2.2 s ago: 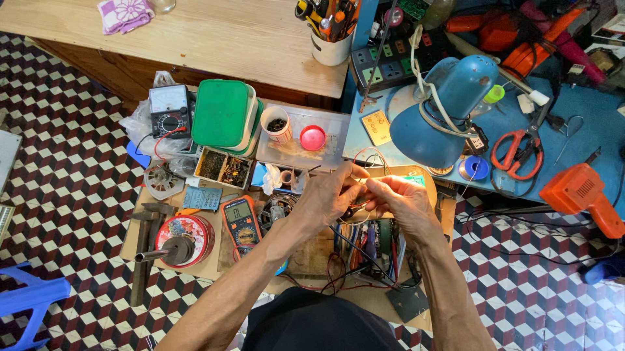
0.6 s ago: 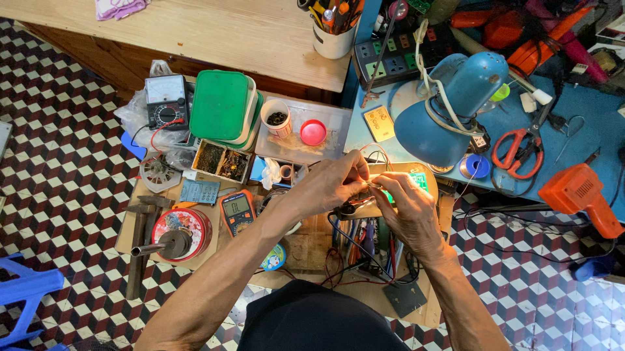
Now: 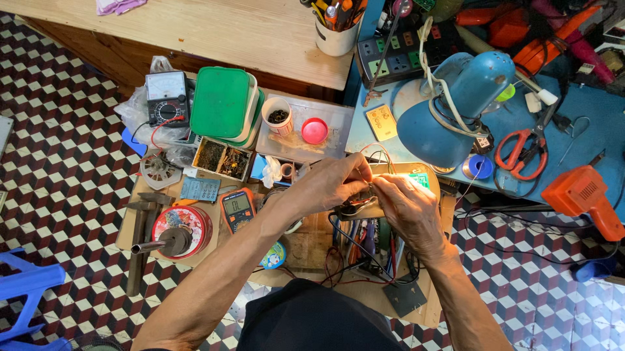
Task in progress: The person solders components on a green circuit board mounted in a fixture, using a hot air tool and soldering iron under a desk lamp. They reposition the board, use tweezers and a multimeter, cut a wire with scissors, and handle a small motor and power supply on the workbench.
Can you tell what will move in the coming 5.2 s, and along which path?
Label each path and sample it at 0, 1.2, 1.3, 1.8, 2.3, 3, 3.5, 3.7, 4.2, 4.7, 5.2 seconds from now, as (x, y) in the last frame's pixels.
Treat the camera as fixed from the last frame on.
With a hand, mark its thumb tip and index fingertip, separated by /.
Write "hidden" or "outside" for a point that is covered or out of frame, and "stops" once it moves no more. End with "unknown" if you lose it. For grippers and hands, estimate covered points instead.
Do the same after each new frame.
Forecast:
thin wires on the circuit board: (367, 190) (366, 190) (366, 190) (368, 190) (378, 189) (376, 186) stops
left hand: (365, 186)/(364, 174) (364, 186)/(362, 180) (364, 186)/(363, 181) (363, 190)/(362, 184) (370, 184)/(367, 179) (371, 184)/(369, 178) (372, 183)/(370, 177) stops
right hand: (373, 191)/(375, 179) (371, 191)/(376, 181) (372, 192)/(375, 181) (377, 195)/(374, 185) (388, 194)/(392, 179) (385, 180)/(380, 183) (387, 188)/(383, 177) (384, 183)/(380, 185) (387, 186)/(385, 176) (389, 187)/(393, 173) (388, 180)/(385, 182)

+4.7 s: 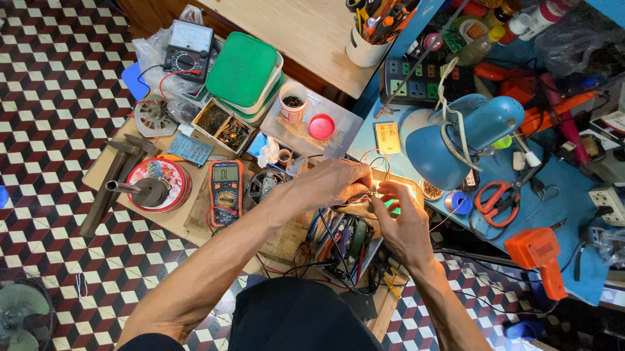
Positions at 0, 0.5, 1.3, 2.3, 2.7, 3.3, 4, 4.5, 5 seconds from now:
orange-handled scissors: (505, 198) (505, 198) (505, 198) (497, 196) (526, 261) (494, 216) stops
thin wires on the circuit board: (369, 194) (366, 195) (354, 196) (351, 190) (345, 189) (345, 188) (345, 184) (342, 185) (352, 188)
left hand: (366, 190)/(364, 182) (365, 191)/(362, 183) (353, 193)/(354, 187) (346, 182)/(342, 179) (344, 175)/(343, 172) (347, 170)/(345, 169) (350, 170)/(349, 165) (342, 150)/(342, 145) (326, 157)/(325, 140)
right hand: (375, 200)/(381, 188) (375, 194)/(371, 195) (362, 196)/(362, 194) (495, 191)/(489, 200) (482, 260)/(485, 250) (463, 212)/(460, 212) (348, 180)/(346, 180) (349, 185)/(345, 182) (368, 178)/(366, 176)

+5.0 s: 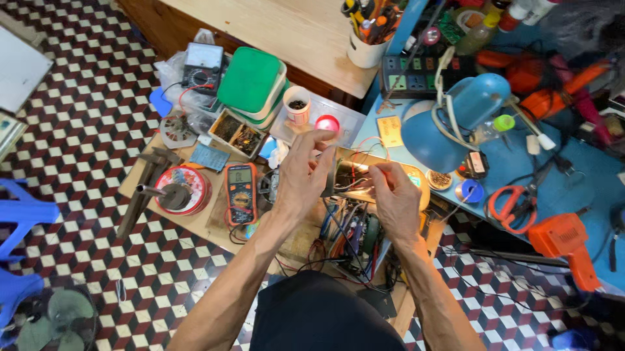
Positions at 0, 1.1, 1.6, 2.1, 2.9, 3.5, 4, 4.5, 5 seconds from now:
black multimeter probe: hidden hidden hidden hidden hidden (311, 261) (322, 266) (296, 251) (347, 257)
red multimeter probe: hidden hidden hidden hidden hidden hidden (362, 293) (379, 267) (402, 276)
black power cord: (345, 239) (320, 213) (323, 217) (314, 217) (301, 228) (336, 240) (352, 233) stops
left hand: (329, 152)/(327, 135) (261, 196)/(255, 205) (263, 195)/(255, 202) (258, 200)/(251, 196) (252, 195)/(247, 196) (324, 269)/(318, 248) (317, 278)/(319, 276) (297, 275)/(309, 270) (336, 279)/(345, 261)
right hand: (374, 171)/(373, 170) (356, 228)/(354, 222) (363, 236)/(362, 232) (366, 241)/(365, 234) (369, 255)/(369, 248) (379, 277)/(372, 286) (365, 286)/(362, 290) (381, 280)/(376, 281) (388, 268)/(375, 259)

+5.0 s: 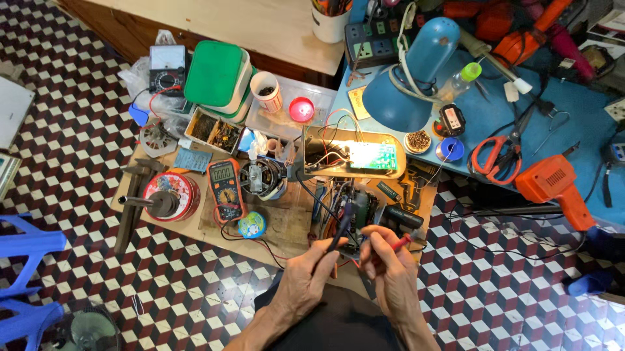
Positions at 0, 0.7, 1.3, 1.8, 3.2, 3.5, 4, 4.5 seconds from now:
black multimeter probe: (339, 234) (368, 227) (375, 205) (368, 207) (307, 197) (307, 201) (302, 173) (302, 173)
red multimeter probe: (397, 245) (408, 208) (400, 197) (393, 195) (327, 181) (328, 185) (384, 161) (377, 177)
left hand: (331, 257)/(338, 239) (338, 237)/(360, 205) (346, 153)/(343, 146) (346, 150)/(340, 146) (299, 159)/(307, 168) (305, 165)/(309, 166) (309, 164)/(307, 161) (311, 167)/(309, 162)
right hand: (382, 239)/(369, 233) (400, 207)/(373, 210) (387, 190)/(370, 198) (380, 187)/(361, 189) (310, 181)/(302, 198) (313, 186)/(308, 198) (385, 167)/(384, 157) (369, 174)/(367, 169)

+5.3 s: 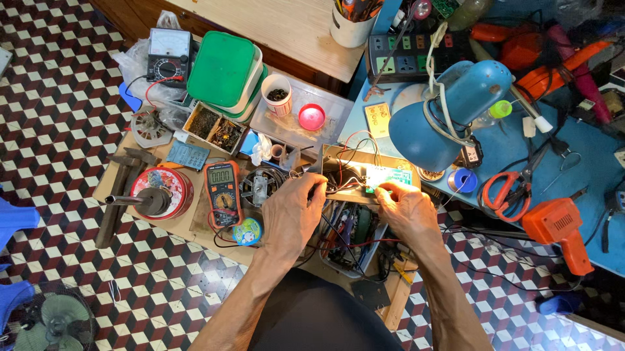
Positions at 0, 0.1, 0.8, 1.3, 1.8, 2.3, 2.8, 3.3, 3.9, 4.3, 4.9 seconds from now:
black multimeter probe: (312, 193) (312, 193) (310, 193) (310, 191) (309, 191) (310, 192) (316, 189) (326, 185) stops
red multimeter probe: (386, 196) (385, 196) (388, 191) (390, 187) (390, 186) (392, 186) (397, 182) (406, 174) stops
thin wires on the circuit board: (346, 184) (345, 184) (344, 184) (344, 184) (344, 183) (345, 183) (350, 183) (355, 180) stops
left hand: (324, 189)/(321, 179) (324, 189)/(322, 179) (322, 187)/(319, 179) (322, 187)/(318, 177) (322, 187)/(318, 177) (322, 186)/(319, 177) (329, 184)/(327, 176) (337, 181)/(333, 171) stops
right hand: (378, 189)/(378, 189) (378, 189)/(378, 189) (375, 188)/(379, 184) (376, 188)/(379, 183) (378, 186)/(378, 181) (380, 187)/(379, 180) (387, 184)/(387, 183) (397, 180)/(396, 177) stops

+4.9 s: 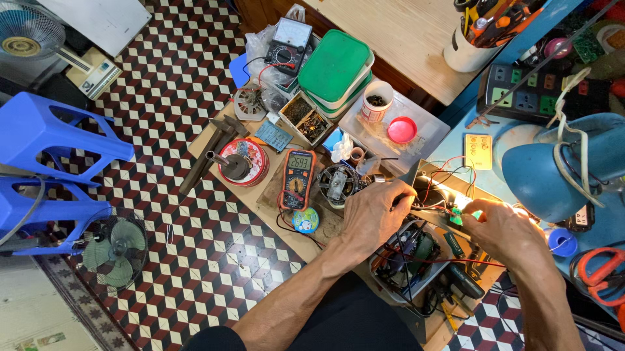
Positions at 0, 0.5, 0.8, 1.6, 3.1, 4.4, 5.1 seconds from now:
black multimeter probe: (397, 201) (397, 201) (396, 200) (372, 187) hidden hidden hidden
thin wires on the circuit board: (431, 205) (431, 204) (430, 205) (413, 197) (417, 200) (411, 195) (418, 200)
left hand: (411, 201)/(410, 192) (410, 201)/(409, 191) (409, 200)/(408, 191) (389, 188)/(387, 182) (415, 162)/(419, 145) (412, 181)/(412, 175) (423, 196)/(422, 191)
right hand: (469, 218)/(467, 216) (469, 218)/(466, 216) (466, 218)/(465, 214) (408, 233)/(413, 222) (429, 190)/(426, 185) (424, 198)/(426, 194) (428, 202)/(432, 198)

